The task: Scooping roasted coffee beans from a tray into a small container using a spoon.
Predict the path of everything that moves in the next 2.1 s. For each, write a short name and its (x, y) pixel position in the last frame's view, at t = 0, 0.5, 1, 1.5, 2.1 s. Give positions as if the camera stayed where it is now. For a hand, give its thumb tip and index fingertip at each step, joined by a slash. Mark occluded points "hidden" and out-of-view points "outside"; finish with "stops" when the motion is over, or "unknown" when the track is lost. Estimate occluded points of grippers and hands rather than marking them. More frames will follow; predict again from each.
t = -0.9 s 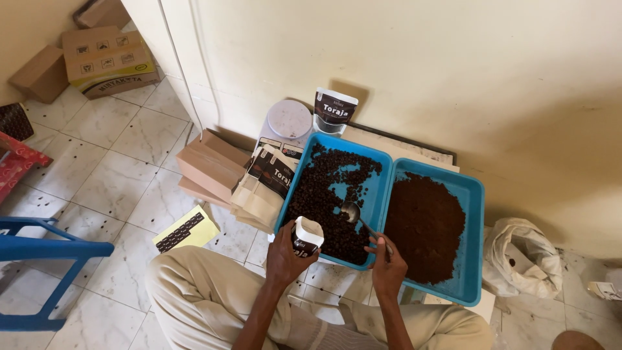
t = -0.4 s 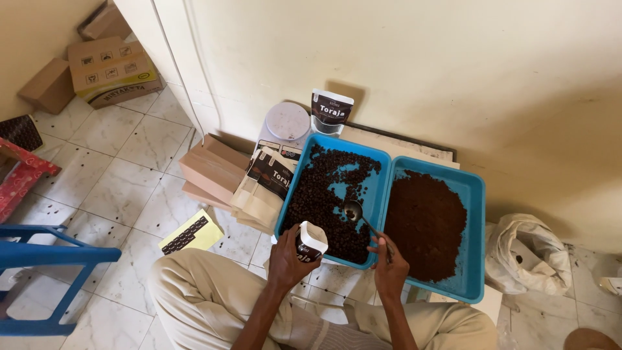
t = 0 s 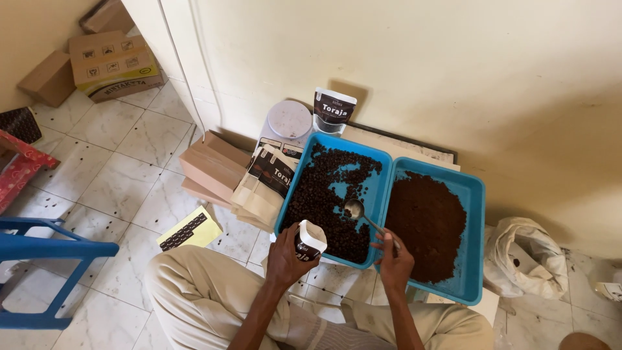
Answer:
metal spoon: (367, 221) (369, 221) (365, 223) (373, 230) (365, 234)
right hand: (386, 238)/(383, 229) (385, 236)/(382, 228) (382, 236)/(378, 227) (398, 245)/(393, 238) (376, 266)/(377, 250)

